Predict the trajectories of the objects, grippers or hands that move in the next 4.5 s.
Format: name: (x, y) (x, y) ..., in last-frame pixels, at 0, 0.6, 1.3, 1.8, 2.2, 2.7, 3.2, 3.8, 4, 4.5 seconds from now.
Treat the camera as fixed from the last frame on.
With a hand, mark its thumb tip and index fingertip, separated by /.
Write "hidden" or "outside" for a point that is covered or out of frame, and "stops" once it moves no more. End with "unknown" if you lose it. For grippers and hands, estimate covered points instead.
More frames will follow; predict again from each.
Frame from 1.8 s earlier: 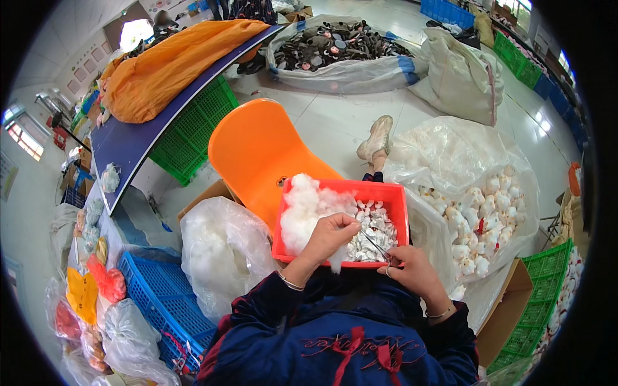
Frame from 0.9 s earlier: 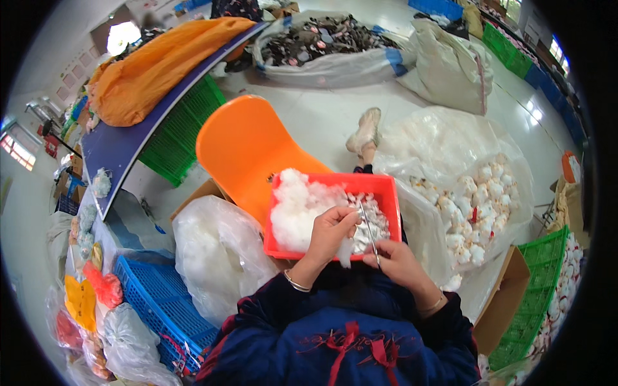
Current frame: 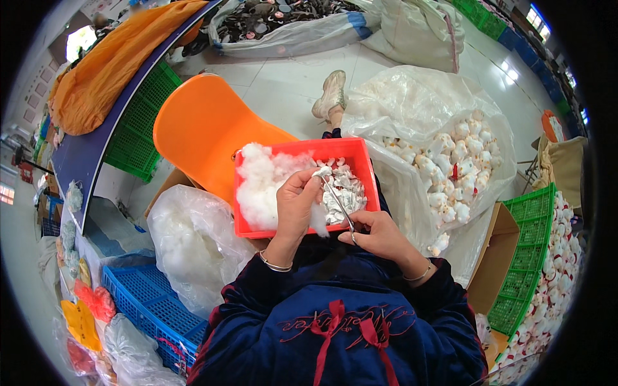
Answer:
metal forceps: (342, 207) (342, 209) (343, 208) (343, 208) (344, 208) (348, 199) (337, 198) (323, 198) (325, 198) (325, 202)
small white fabric toy part: (322, 173) (320, 175) (319, 175) (319, 174) (321, 175) (328, 172) (313, 170) (297, 168) (301, 169) (302, 170)
left hand: (317, 178)/(321, 170) (318, 180)/(319, 172) (319, 179)/(319, 172) (319, 179)/(321, 172) (322, 180)/(322, 173) (326, 174)/(327, 168) (318, 182)/(320, 183) (297, 166)/(295, 177) (299, 168)/(297, 177) (302, 170)/(301, 178)
right hand: (341, 238)/(348, 231) (340, 238)/(349, 232) (343, 240)/(352, 232) (343, 240)/(353, 232) (343, 238)/(345, 227) (351, 226)/(357, 212) (340, 232)/(343, 219) (327, 230)/(334, 221) (330, 228)/(337, 220) (326, 231)/(333, 224)

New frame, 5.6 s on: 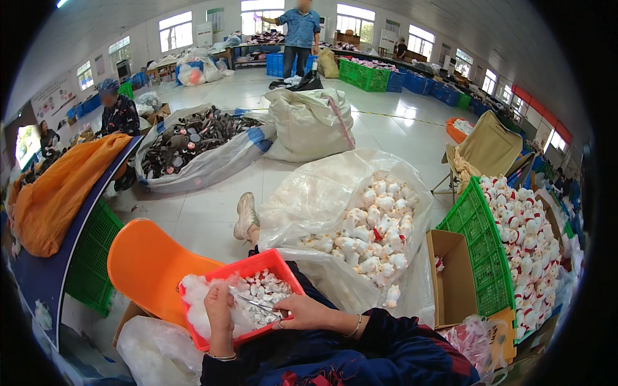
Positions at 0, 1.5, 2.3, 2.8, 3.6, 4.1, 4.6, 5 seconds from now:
metal forceps: (263, 307) (270, 303) (274, 309) (272, 309) (329, 285) (416, 233) (261, 303) (261, 304)
small white fabric toy part: (230, 288) (239, 288) (246, 300) (246, 299) (224, 296) (226, 296) (233, 301) (235, 297)
tuft of white stuffing: (241, 317) (251, 302) (257, 313) (256, 313) (240, 304) (241, 305) hidden hidden
left hand: (225, 284)/(229, 290) (239, 289)/(242, 292) (247, 303)/(250, 303) (246, 301)/(247, 299) (230, 296)/(232, 297) (229, 300)/(230, 300) (234, 300)/(235, 300) (230, 298)/(230, 299)
right hand: (276, 326)/(276, 311) (281, 318)/(279, 307) (289, 321)/(287, 312) (289, 321)/(285, 312) (305, 302)/(302, 287) (334, 282)/(330, 241) (275, 317)/(274, 311) (274, 318)/(273, 311)

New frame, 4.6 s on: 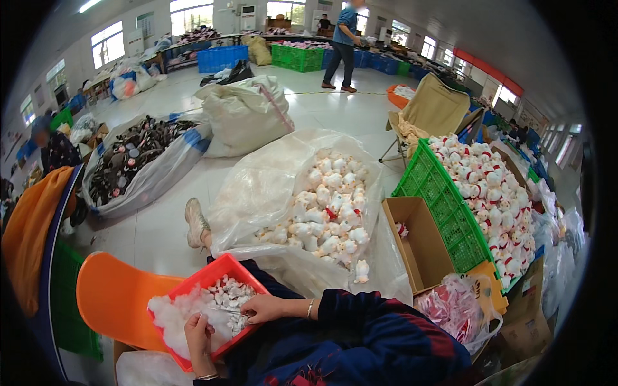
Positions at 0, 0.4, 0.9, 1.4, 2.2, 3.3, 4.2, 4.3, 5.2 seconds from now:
metal forceps: (230, 311) (231, 312) (237, 304) (244, 295) (225, 298) (328, 45) (324, 34) (324, 39) (322, 39)
small white fabric toy part: (203, 316) (203, 311) (204, 305) (205, 298) (194, 303) hidden hidden hidden hidden
tuft of white stuffing: hidden hidden hidden (223, 301) (211, 312) hidden hidden hidden hidden
left hand: (203, 314)/(205, 314) (199, 313)/(200, 314) (201, 306)/(203, 298) (208, 300)/(213, 298) (197, 303)/(198, 305) (191, 304)/(193, 304) (194, 307)/(195, 307) (192, 307)/(194, 309) (195, 309)/(197, 304)
right hand: (248, 321)/(246, 316) (247, 323)/(245, 316) (249, 320)/(234, 294) (259, 305)/(246, 291) (257, 308)/(244, 289) (315, 55)/(328, 65) (315, 47)/(329, 52) (315, 50)/(329, 55) (313, 53)/(327, 52)

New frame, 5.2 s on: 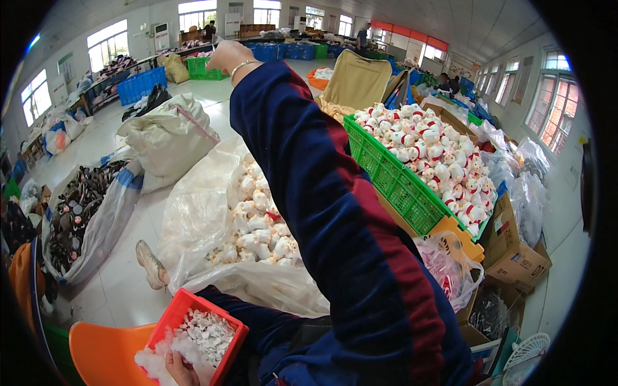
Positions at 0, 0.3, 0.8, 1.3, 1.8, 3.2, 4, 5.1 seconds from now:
metal forceps: (214, 46) (215, 46) (158, 228) (188, 325) (192, 328) (201, 332) (192, 336) (201, 317)
small white fabric toy part: hidden hidden hidden (177, 348) (176, 348) (183, 347) (191, 341) hidden
tuft of white stuffing: hidden hidden hidden (193, 350) (193, 348) (202, 347) (187, 329) hidden
left hand: (176, 350)/(176, 345) (176, 350)/(175, 342) (179, 350)/(172, 335) (180, 349)/(180, 346) (179, 346)/(181, 347) (181, 345)/(184, 345) (186, 342)/(190, 344) (172, 342)/(175, 340)
right hand: (208, 63)/(223, 59) (208, 62)/(224, 58) (168, 239)/(166, 220) (224, 328)/(201, 314) (219, 326)/(211, 318) (224, 328)/(215, 322) (213, 328)/(208, 320) (226, 321)/(206, 308)

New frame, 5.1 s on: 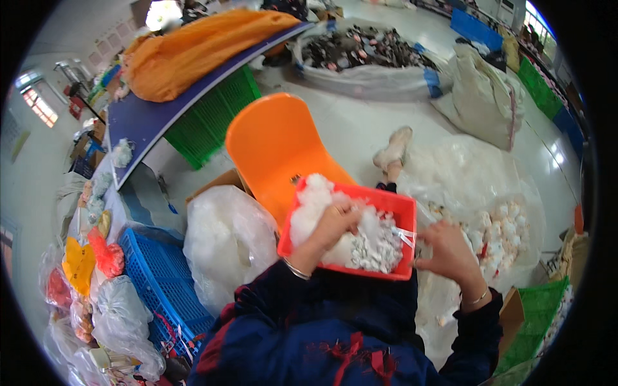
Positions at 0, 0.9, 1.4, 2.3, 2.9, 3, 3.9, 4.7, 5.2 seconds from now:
metal forceps: (406, 235) (398, 233) (402, 233) (399, 216) (394, 231) (396, 232) (401, 235) (397, 228) (407, 223)
tuft of white stuffing: hidden (380, 221) (381, 222) (392, 233) (397, 235) stops
left hand: (361, 212)/(364, 215) (371, 217)/(372, 218) (371, 217)/(375, 220) (359, 213)/(368, 211) (362, 214)/(369, 216) (365, 216)/(370, 219) (366, 216)/(372, 220) (369, 207)/(373, 213) (368, 214)/(373, 211)
right hand: (412, 263)/(418, 238) (416, 262)/(419, 237) (419, 259)/(419, 240) (393, 238)/(398, 226) (409, 256)/(411, 233) (411, 256)/(411, 235) (415, 260)/(414, 239) (416, 256)/(418, 238) (417, 254)/(420, 233)

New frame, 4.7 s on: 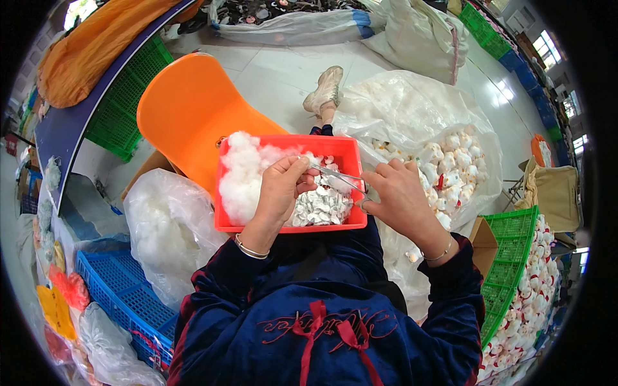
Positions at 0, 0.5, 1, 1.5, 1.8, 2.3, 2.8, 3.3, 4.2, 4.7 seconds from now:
metal forceps: (342, 177) (351, 169) (344, 181) (325, 167) (317, 161) (289, 160) (334, 192) (332, 193) (329, 196) (353, 177)
small white fabric toy part: (306, 161) (300, 166) (314, 170) (282, 164) (265, 161) (269, 155) (274, 149) (283, 149) (292, 150) (289, 149)
left hand: (304, 159)/(310, 164) (305, 167)/(310, 162) (311, 169)/(316, 165) (293, 162)/(299, 164) (266, 161)/(269, 158) (281, 148)/(288, 151) (272, 148)/(275, 155) (279, 149)/(285, 153) stops
right hand: (369, 204)/(368, 184) (370, 202)/(369, 178) (369, 203)/(363, 186) (339, 180)/(339, 176) (339, 179)/(338, 172) (296, 185)/(299, 169) (346, 221)/(348, 204) (353, 217)/(354, 201) (351, 217)/(348, 199) (359, 211)/(359, 186)

